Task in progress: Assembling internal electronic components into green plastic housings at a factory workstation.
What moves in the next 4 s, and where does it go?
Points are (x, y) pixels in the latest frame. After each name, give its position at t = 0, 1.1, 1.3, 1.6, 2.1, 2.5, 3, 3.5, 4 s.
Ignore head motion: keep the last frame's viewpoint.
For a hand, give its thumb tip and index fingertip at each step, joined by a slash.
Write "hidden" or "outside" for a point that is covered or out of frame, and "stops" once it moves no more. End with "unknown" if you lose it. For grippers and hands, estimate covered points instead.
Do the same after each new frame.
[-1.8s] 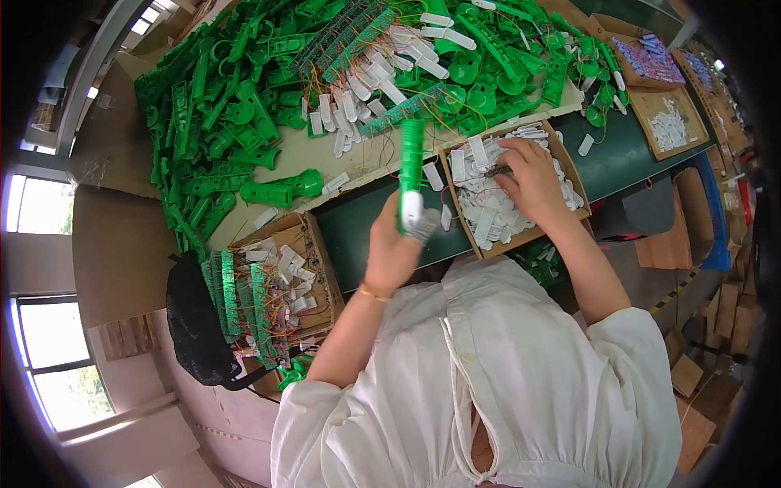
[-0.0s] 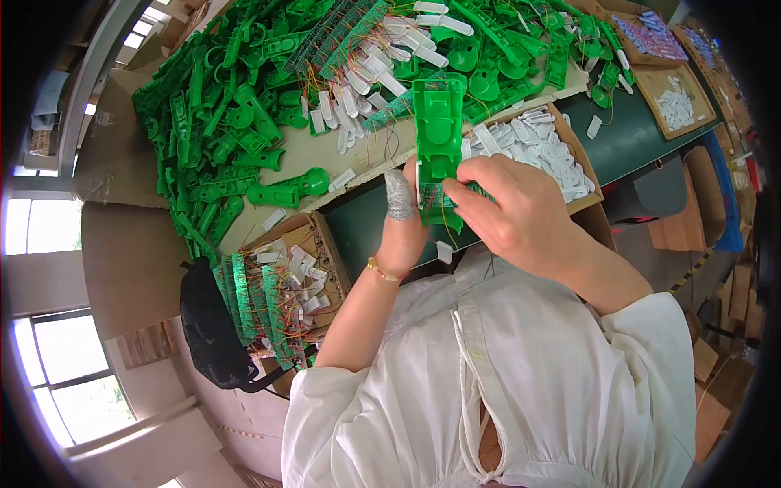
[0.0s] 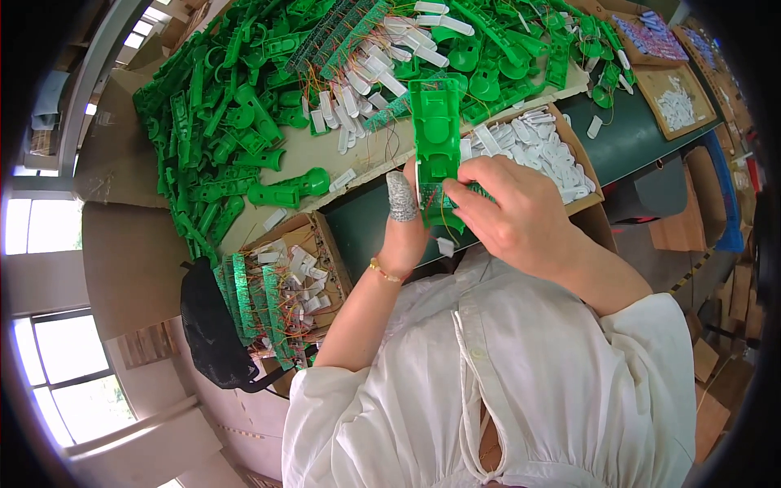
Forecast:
green plastic housing: (437, 152) (389, 146) (406, 137) (455, 142) (466, 147) (470, 151) (489, 157) (455, 156) (452, 152)
green circuit board with wires: (473, 189) (470, 174) (543, 138) stops
small wired circuit board: (436, 195) (408, 176) (422, 177) (454, 190) hidden hidden hidden (458, 198) (441, 196)
white oblong plastic piece: (417, 183) (382, 170) (394, 168) (433, 183) (443, 191) (446, 192) (457, 197) (435, 179) (426, 179)
left hand: (403, 170)/(441, 149) (409, 168)/(410, 156) (420, 168)/(425, 150) (444, 205)/(443, 150) (457, 210)/(440, 151) (454, 215)/(448, 159) (465, 224)/(456, 165) (455, 197)/(452, 154) (421, 186)/(437, 156)
right hand: (471, 203)/(462, 185) (480, 180)/(483, 167) (482, 165)/(482, 136) (462, 196)/(450, 174) (468, 200)/(455, 164) (464, 200)/(459, 175) (469, 212)/(466, 189) (470, 201)/(455, 159) (461, 200)/(450, 155)

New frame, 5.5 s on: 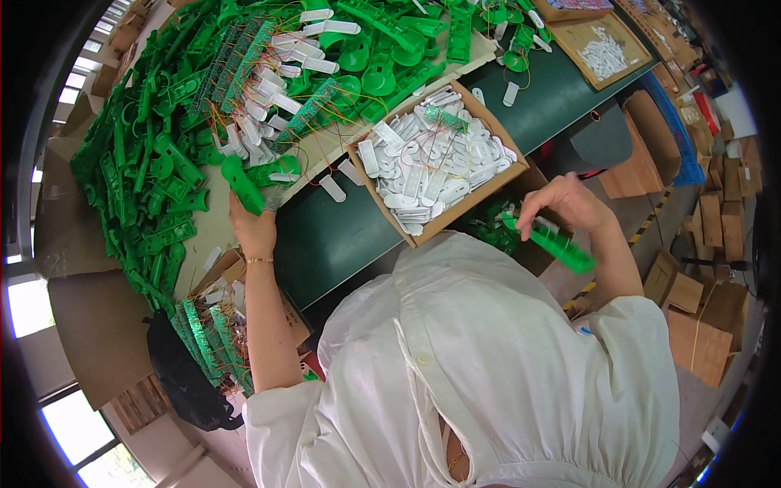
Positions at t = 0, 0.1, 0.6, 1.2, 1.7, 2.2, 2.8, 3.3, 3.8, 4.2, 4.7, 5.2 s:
green plastic housing: (555, 245) (524, 243) hidden hidden hidden hidden hidden hidden hidden hidden hidden hidden
green plastic housing: (244, 185) (236, 192) (292, 210) (358, 240) (352, 194) (346, 173) (351, 180) (265, 212) (259, 464) hidden hidden hidden
green plastic housing: (276, 171) (276, 171) (276, 171) (276, 171) (276, 171) (276, 171) (276, 171) (276, 171) (276, 171) (276, 171) (274, 164) (262, 195)
white oblong plastic piece: hidden hidden hidden (399, 194) (380, 198) (394, 178) (373, 207) (382, 204) (402, 165) (393, 198) (409, 205) (402, 204)
left hand: (264, 204)/(229, 188) (249, 210)/(228, 200) (277, 225)/(295, 193) (345, 258)/(346, 201) (380, 223)/(355, 187) (349, 243)/(297, 186) (367, 239)/(312, 192) (286, 259)/(232, 245) (251, 448)/(258, 456) (189, 438)/(187, 445) (258, 160)/(261, 168) (259, 191)/(256, 173)
right hand: (562, 180)/(521, 223) (532, 187)/(517, 205) (468, 162)/(466, 158) (409, 197)/(392, 180) (368, 201)/(358, 195) (393, 186)/(373, 165) (376, 214)/(371, 180) (385, 211)/(381, 184) (404, 168)/(397, 158) (394, 201)/(392, 193) (408, 211)/(407, 199) (405, 212)/(402, 200)

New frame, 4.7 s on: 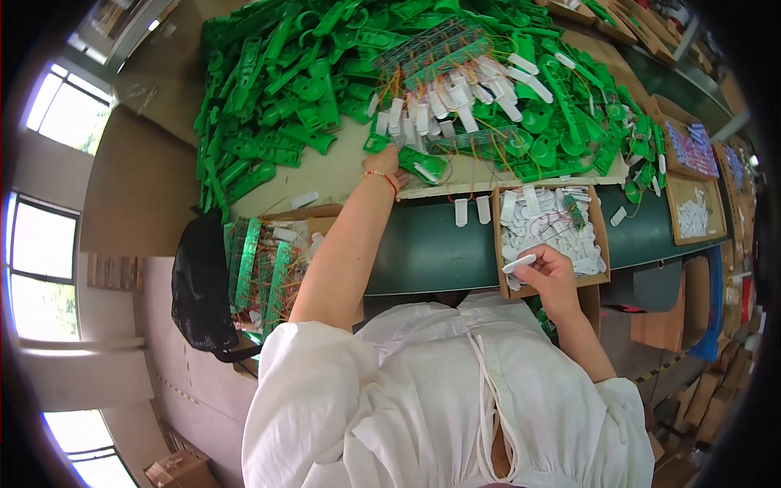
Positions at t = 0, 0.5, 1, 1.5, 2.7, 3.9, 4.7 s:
green plastic housing: (406, 157) (426, 182) (471, 231) (486, 241) (491, 224) (461, 212) (465, 186)
green circuit board with wires: (574, 211) (574, 211) (574, 211) (574, 211) (574, 211) (569, 214) (526, 222)
white oblong plastic piece: (519, 264) (520, 260) (513, 253) (532, 258) (493, 254) (439, 227) hidden
left hand: (396, 145)/(390, 152) (412, 177)/(431, 163) (438, 226)/(428, 205) (447, 249)/(398, 191) (492, 279)/(486, 214) (449, 230)/(466, 214) (459, 188)/(472, 182)
right hand: (516, 268)/(519, 258) (520, 268)/(521, 258) (514, 254)/(514, 247) (533, 261)/(532, 252) (497, 260)/(498, 258) (562, 210)/(570, 201) (531, 238)/(534, 220)

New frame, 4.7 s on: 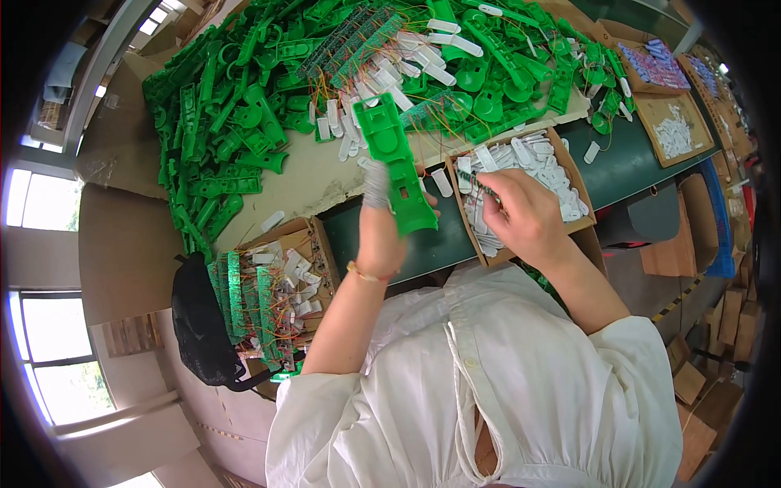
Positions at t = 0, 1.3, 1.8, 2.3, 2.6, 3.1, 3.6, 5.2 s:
green plastic housing: (397, 165) (423, 175) (423, 178) (402, 166) (434, 158) (461, 168) (439, 168) hidden
green circuit board with wires: (476, 183) (460, 205) (453, 212) (474, 208) (477, 201) (482, 190) (487, 179) (487, 179)
small wired circuit board: hidden (428, 213) (432, 216) (416, 200) (441, 204) (443, 208) (445, 213) hidden
white oblong plastic piece: hidden (408, 204) (407, 201) (393, 191) (421, 198) (440, 210) (426, 209) hidden
left hand: (396, 168)/(413, 159) (393, 193)/(431, 169) (425, 204)/(431, 178) (415, 191)/(408, 170) (439, 210)/(429, 163) (437, 232)/(438, 179) (441, 226)/(431, 174) (443, 186)/(451, 174)
right hand: (488, 199)/(483, 179) (460, 222)/(445, 198) (454, 226)/(445, 195) (466, 198)/(469, 186) (460, 207)/(454, 179) (461, 217)/(455, 196) (466, 215)/(447, 191) (482, 223)/(479, 209)

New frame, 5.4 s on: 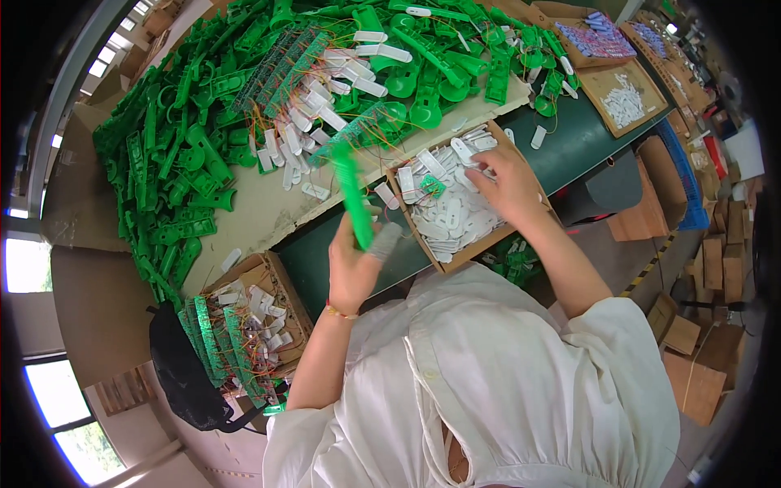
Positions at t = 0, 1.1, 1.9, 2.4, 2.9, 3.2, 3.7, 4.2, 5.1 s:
green plastic housing: (354, 198) (400, 201) (397, 212) (334, 202) (337, 190) (342, 199) (358, 192) (363, 194) (378, 193)
green circuit board with wires: (432, 187) (432, 187) (432, 187) (425, 194) (405, 225) (401, 231) (371, 238) (370, 234) (386, 238)
white oblong plastic piece: (465, 154) (409, 234) (401, 254) (326, 235) (344, 247) (345, 242) (347, 234) (352, 234) (359, 228)
left hand: (388, 228)/(376, 211) (420, 247)/(400, 201) (433, 266)/(392, 204) (360, 231)/(355, 204) (395, 224)/(364, 200) (321, 203)/(356, 194) (326, 216)/(366, 190) (326, 224)/(369, 186) (384, 237)/(384, 202)
right hand: (471, 175)/(473, 167) (419, 237)/(424, 230) (405, 252)/(413, 252) (436, 197)/(436, 189) (410, 232)/(410, 213) (409, 243)/(407, 215) (397, 249)/(381, 228) (396, 247)/(381, 226) (405, 237)/(390, 201)

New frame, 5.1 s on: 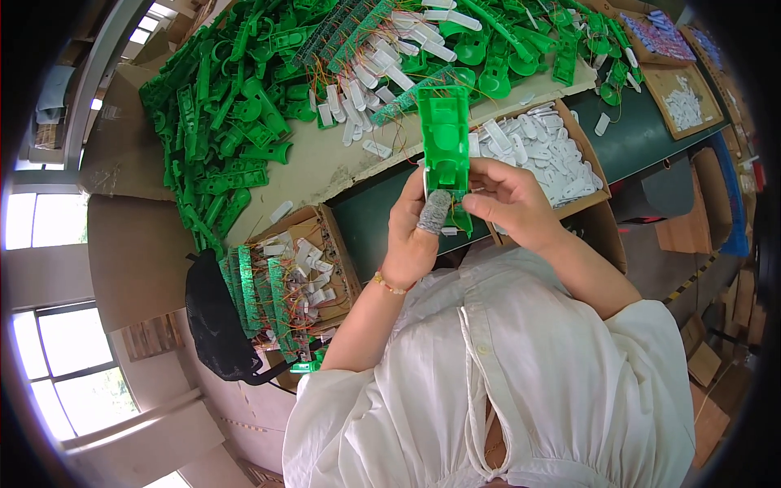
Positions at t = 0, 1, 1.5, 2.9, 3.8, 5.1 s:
green plastic housing: (445, 154) (459, 152) (507, 159) hidden hidden hidden
green plastic housing: hidden hidden hidden (394, 180) (353, 170) (457, 185)
green circuit board with wires: (449, 200) (467, 203) hidden hidden hidden hidden
white oblong plastic piece: (426, 184) (444, 195) (475, 204) hidden hidden hidden
left hand: (447, 199)/(449, 164) (464, 217)/(452, 165) (474, 233)/(458, 164) (350, 187)/(354, 153) (362, 191)/(391, 159) (474, 220)/(457, 179)
right hand: (469, 201)/(456, 163) (473, 203)/(461, 184) (506, 212)/(494, 186) (528, 100)/(507, 68) (546, 175)/(542, 155) (490, 178)/(488, 159)

